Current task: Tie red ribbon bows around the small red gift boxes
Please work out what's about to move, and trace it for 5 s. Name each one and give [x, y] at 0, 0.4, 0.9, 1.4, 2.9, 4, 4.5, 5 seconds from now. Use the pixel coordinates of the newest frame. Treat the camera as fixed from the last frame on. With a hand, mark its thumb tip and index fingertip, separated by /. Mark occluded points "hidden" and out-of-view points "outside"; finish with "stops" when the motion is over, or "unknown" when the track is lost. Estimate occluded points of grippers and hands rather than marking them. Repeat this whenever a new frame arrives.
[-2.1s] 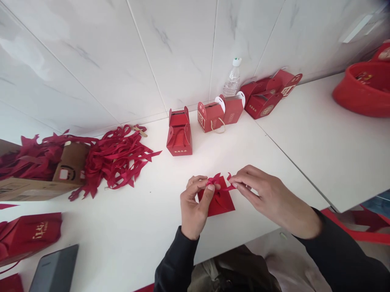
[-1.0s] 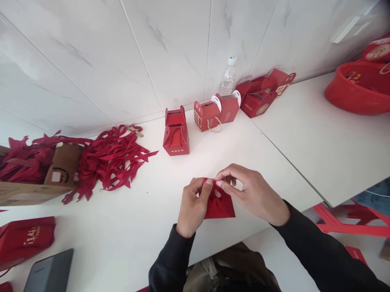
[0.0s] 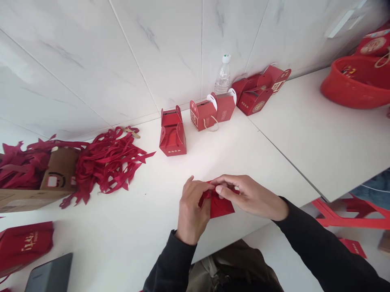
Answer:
red gift box with ribbon bow: [219, 201] [217, 202] [219, 205] [219, 204] [214, 202] [215, 210] [205, 218] [219, 207]
left hand: [204, 194]/[216, 189] [205, 195]/[213, 188] [209, 193]/[215, 188] [208, 192]/[210, 185] [195, 203]/[197, 203] [217, 207]/[215, 200] [208, 206]/[209, 207] [201, 205]/[202, 210]
right hand: [216, 188]/[209, 189] [216, 188]/[213, 193] [220, 184]/[216, 189] [221, 178]/[215, 187] [231, 190]/[233, 197] unknown

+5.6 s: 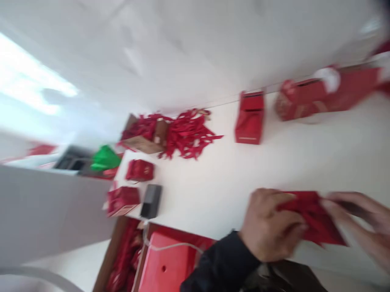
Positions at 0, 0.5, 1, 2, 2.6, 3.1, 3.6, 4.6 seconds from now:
red gift box with ribbon bow: [311, 217] [283, 200] [279, 205] [294, 206] [290, 206] [289, 209] [293, 211] [300, 212]
left hand: [305, 228]/[302, 226] [298, 231]/[297, 226] [269, 219]/[277, 221] [267, 195]/[281, 177] [273, 198]/[280, 198] [269, 201]/[268, 208] [277, 209]/[284, 208] [292, 215]/[303, 208]

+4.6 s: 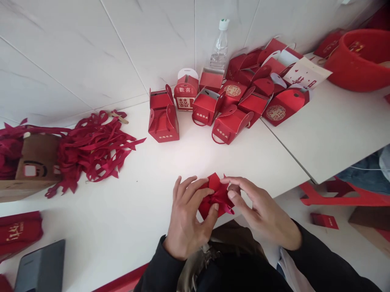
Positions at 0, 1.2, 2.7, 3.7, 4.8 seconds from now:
left hand: [212, 203]/[216, 192] [191, 208]/[196, 211] [197, 215]/[196, 208] [197, 206]/[204, 198] [186, 212]/[188, 213]
right hand: [229, 191]/[221, 181] [229, 196]/[231, 204] [220, 205]/[215, 189] [232, 194]/[231, 182] [237, 189]/[231, 168]

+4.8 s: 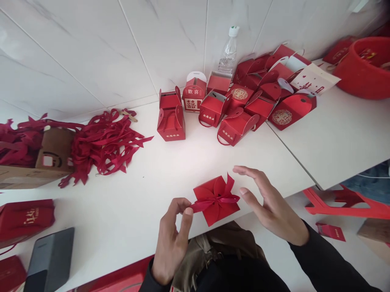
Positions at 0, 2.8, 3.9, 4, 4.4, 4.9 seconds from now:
left hand: [190, 206]/[192, 209] [205, 212]/[205, 216] [203, 199]/[205, 205] [202, 200]/[204, 205] [201, 198]/[203, 205] [190, 205]/[190, 194]

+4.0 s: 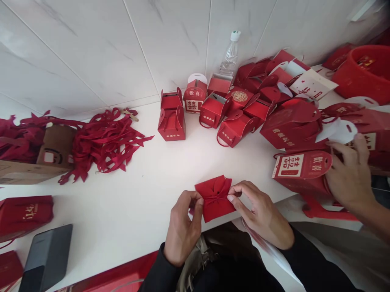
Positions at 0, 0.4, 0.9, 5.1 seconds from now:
red gift box with ribbon bow: [215, 198] [216, 199] [215, 199] [21, 218]
red gift box with bow and gold lettering: [26, 217] [26, 217] [26, 217] [12, 223]
red gift box with bow and pale label: [10, 271] [10, 271] [10, 271] outside
left hand: [200, 199]/[202, 205] [199, 198]/[201, 205] [188, 205]/[189, 193] outside
right hand: [231, 194]/[232, 199] [230, 193]/[232, 199] [233, 200]/[233, 189] [35, 230]/[49, 199]

